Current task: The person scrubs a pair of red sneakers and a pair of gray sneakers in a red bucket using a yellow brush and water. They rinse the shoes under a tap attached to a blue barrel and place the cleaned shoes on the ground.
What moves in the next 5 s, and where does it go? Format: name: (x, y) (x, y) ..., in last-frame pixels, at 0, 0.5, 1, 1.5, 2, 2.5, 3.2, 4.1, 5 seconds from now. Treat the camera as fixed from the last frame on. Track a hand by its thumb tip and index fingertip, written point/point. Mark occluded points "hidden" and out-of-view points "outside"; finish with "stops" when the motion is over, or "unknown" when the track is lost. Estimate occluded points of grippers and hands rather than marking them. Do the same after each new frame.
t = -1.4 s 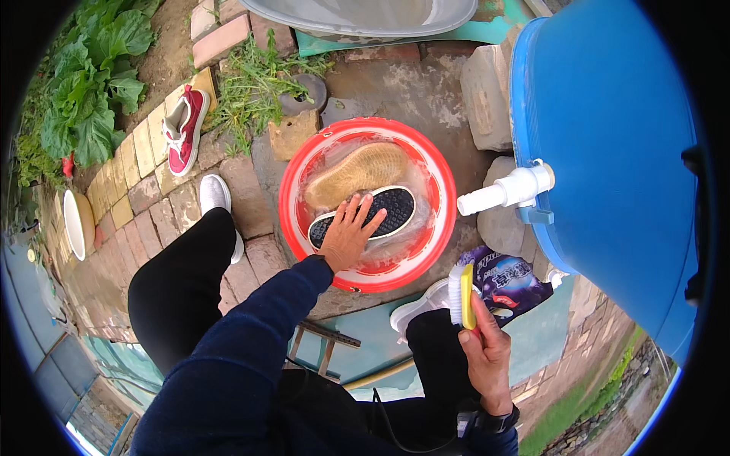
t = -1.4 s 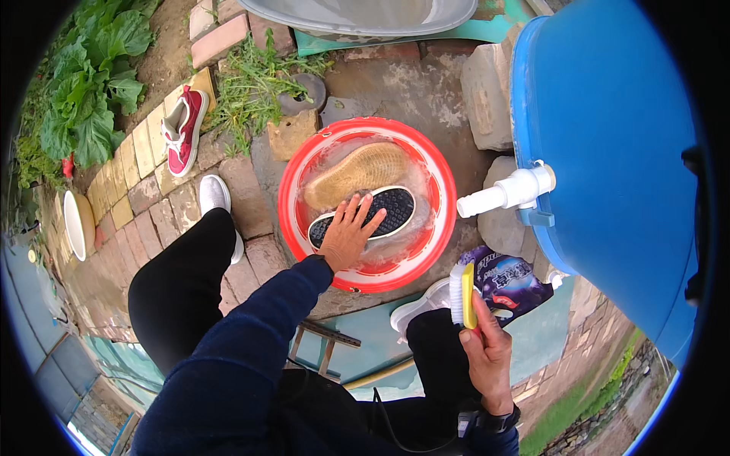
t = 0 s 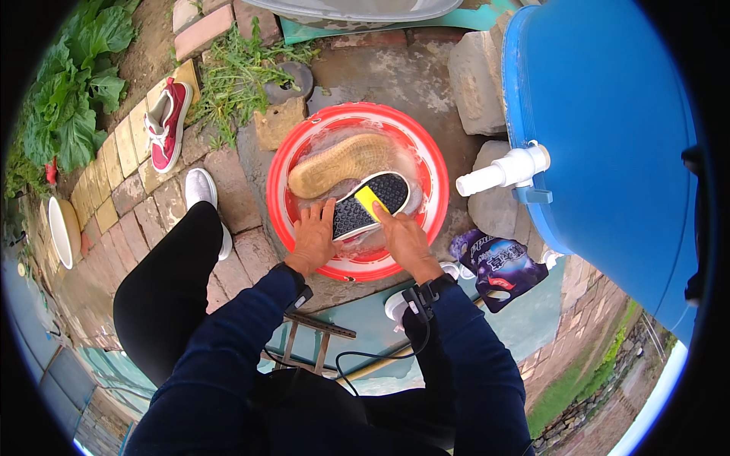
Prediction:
yellow scrub brush: (372, 203) (420, 177) (368, 157) (425, 203) (419, 213) (420, 208) (421, 208) (412, 202) (405, 205)
red sneaker with black sole: (358, 210) (353, 193) (320, 156) (329, 160) (339, 178) (338, 177) (337, 185) (338, 181) (333, 175)
gray sneaker with tan sole: (341, 164) (341, 164) (360, 183) (381, 208) stops
left hand: (338, 246)/(331, 199) (343, 225)/(327, 185) (314, 196)/(284, 159) (326, 197)/(298, 162) (352, 201)/(344, 158) (352, 202)/(346, 154) (351, 207)/(341, 162) (347, 205)/(347, 159) (339, 201)/(336, 157)
right hand: (389, 224)/(380, 202) (406, 198)/(410, 199) (370, 181)/(373, 148) (401, 228)/(415, 216) (403, 239)/(421, 226) (405, 236)/(421, 220) (402, 236)/(419, 221) (397, 229)/(416, 215) (395, 229)/(414, 211)

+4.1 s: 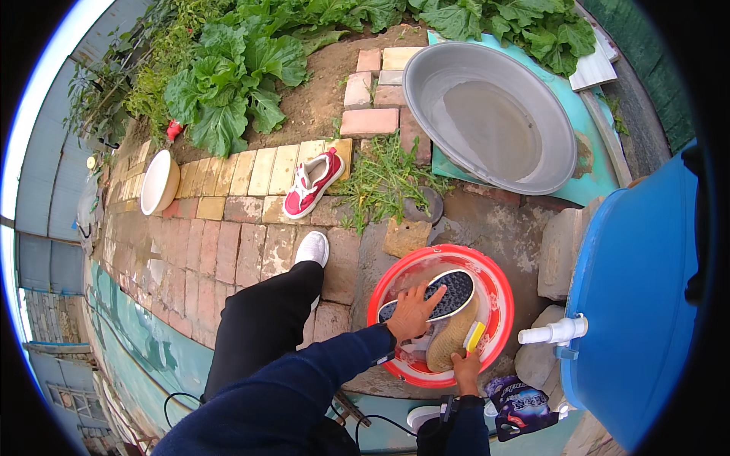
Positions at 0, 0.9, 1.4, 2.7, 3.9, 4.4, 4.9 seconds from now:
yellow scrub brush: (473, 337) (467, 338) (450, 299) (438, 295) (440, 331) (455, 326) (443, 331)
red sneaker with black sole: (429, 300) (426, 293) (419, 323) (407, 316) (417, 317) (423, 300) (425, 302)
left hand: (426, 321)/(444, 286) (420, 315)/(434, 280) (410, 316)/(422, 321) (406, 298)/(413, 303) (422, 313)/(408, 295) (421, 325)/(420, 286) (421, 328)/(423, 293)
right hand: (452, 355)/(472, 349) (452, 354)/(472, 346) (446, 320)/(453, 302) (436, 321)/(441, 302) (413, 353)/(443, 331) (442, 340)/(447, 333) (431, 347)/(434, 345)

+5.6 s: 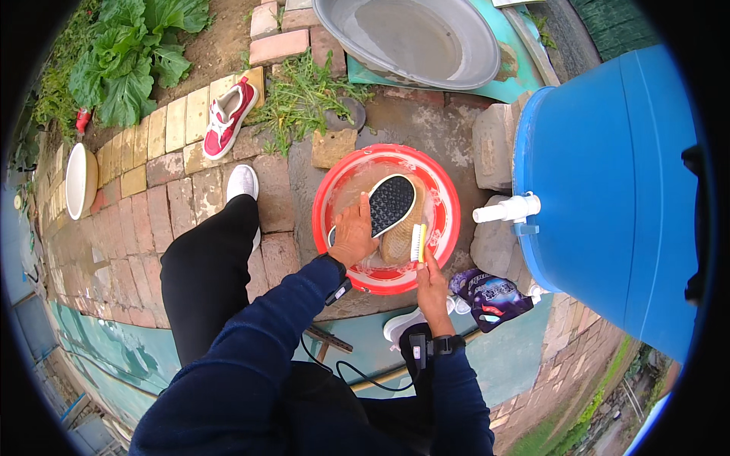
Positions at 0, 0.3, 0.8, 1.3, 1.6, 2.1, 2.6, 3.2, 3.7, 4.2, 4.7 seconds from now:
yellow scrub brush: (419, 244) (400, 208) (425, 234) (428, 229) (429, 229) (421, 248) (422, 257) (418, 252) (415, 248) (424, 217) (408, 212)
red sneaker with black sole: (374, 213) (373, 218) (365, 206) (365, 209) (365, 209) (371, 192) (372, 201) (371, 198) (366, 207) (365, 204) (362, 228)
left hand: (374, 240)/(362, 194) (365, 252)/(358, 208) (368, 229)/(352, 186) (369, 232)/(369, 197) (369, 234)/(370, 198) (369, 217)/(379, 178) (369, 218)/(380, 186) (370, 224)/(376, 182) (370, 236)/(370, 192) (370, 232)/(365, 188) (355, 254)/(366, 211)
right hand: (419, 266)/(427, 247) (394, 235)/(401, 212) (418, 251)/(434, 238) (397, 252)/(428, 232) (402, 253)/(428, 231) (413, 266)/(428, 252) (409, 270)/(413, 268) (411, 266)/(407, 267) (411, 263)/(419, 251) (420, 234)/(428, 217) (407, 232)/(411, 216)

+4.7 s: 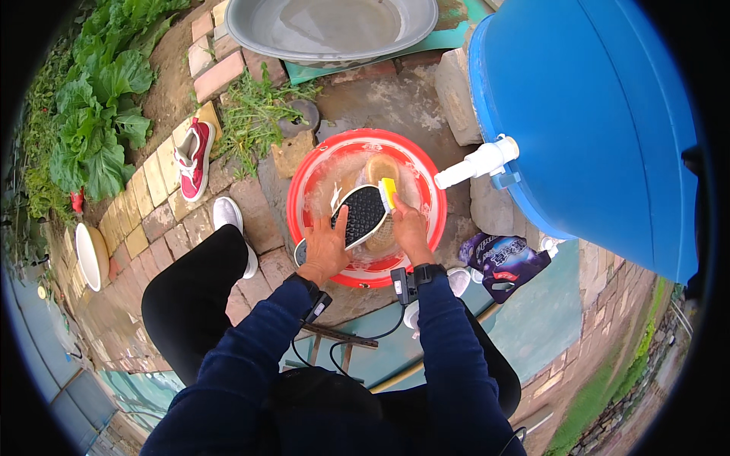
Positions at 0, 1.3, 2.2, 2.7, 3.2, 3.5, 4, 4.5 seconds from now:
yellow scrub brush: (388, 195) (389, 224) (396, 218) (396, 212) (436, 179) hidden hidden hidden
red sneaker with black sole: (344, 225) (323, 231) (343, 208) (333, 192) (353, 196) (393, 207) (426, 214) (438, 223)
left hand: (346, 252)/(343, 206) (302, 223)/(322, 222) (359, 227)/(337, 194) (344, 206)/(313, 168) (367, 240)/(325, 159) (390, 273)/(362, 183) (375, 199)/(397, 205) (393, 212)/(427, 238)
right hand: (392, 215)/(393, 198) (390, 242)/(393, 229) (388, 237)/(393, 241) (390, 239)/(392, 234) (415, 200)/(405, 187) (424, 200)/(397, 186) (463, 199)/(432, 186) (469, 198)/(424, 172)

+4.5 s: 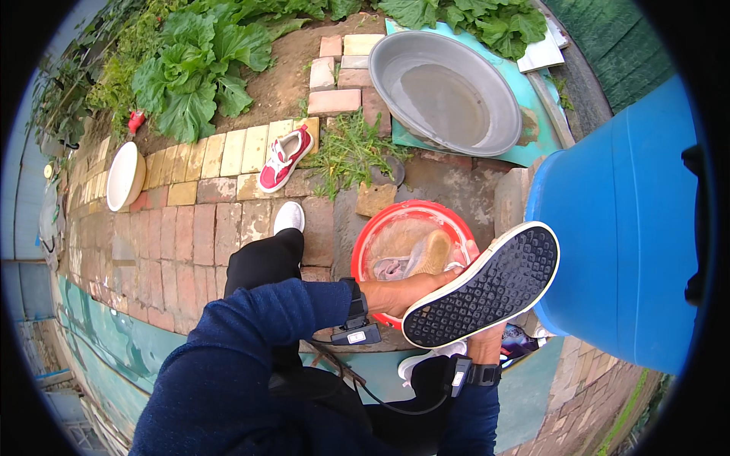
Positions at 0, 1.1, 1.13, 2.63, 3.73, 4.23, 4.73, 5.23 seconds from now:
yellow scrub brush: hidden hidden hidden (493, 251) hidden hidden (509, 241) (502, 257)
red sneaker with black sole: (482, 286) (478, 286) (478, 286) (469, 233) (457, 252) (454, 250) (469, 244) (462, 254)
left hand: (458, 269)/(469, 296) (463, 283)/(467, 306) (464, 284)/(467, 306) (441, 239)/(437, 239) (442, 253)/(448, 232) (420, 209)/(430, 207) (431, 234)/(435, 218) (437, 261)/(449, 227)
right hand: (508, 275)/(485, 251) (482, 283)/(463, 267) (482, 283)/(463, 266) (498, 256)/(477, 244) (480, 259)/(457, 244) (477, 261)/(456, 248) (473, 263)/(477, 249) (457, 290)/(478, 265)

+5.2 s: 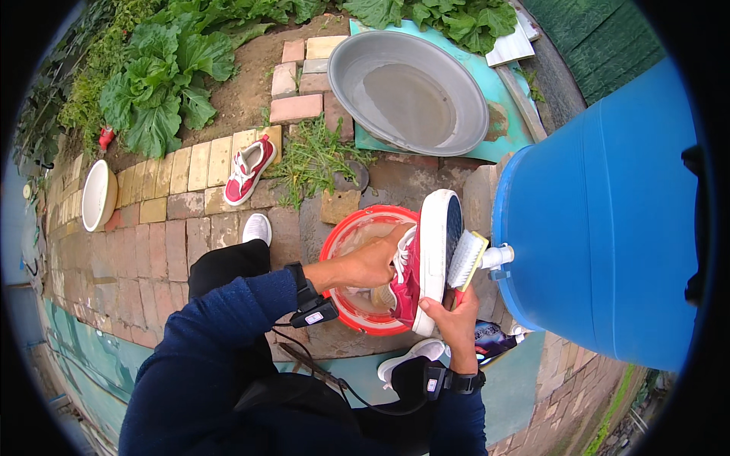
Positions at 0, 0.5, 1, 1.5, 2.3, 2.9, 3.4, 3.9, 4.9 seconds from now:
yellow scrub brush: (467, 262) (478, 269) (470, 268) (469, 268) (488, 254) (483, 251) hidden hidden (427, 268)
red sneaker with black sole: (425, 261) (438, 273) (432, 272) (430, 272) (446, 263) (440, 254) (424, 268) (408, 270) (214, 156)
left hand: (399, 270)/(410, 234) (413, 287)/(432, 240) (407, 275)/(419, 263) (418, 283)/(431, 274) (418, 269)/(424, 228) (405, 229)/(412, 219) (413, 219)/(405, 232) (401, 203)/(412, 223) (189, 162)/(195, 157)
right hand: (421, 298)/(443, 271) (434, 307)/(456, 281) (431, 306)/(450, 278) (430, 308)/(449, 278) (450, 284)/(458, 281) (442, 276)/(450, 273) (455, 281)/(436, 265) (437, 270)/(420, 263) (419, 284)/(414, 281)

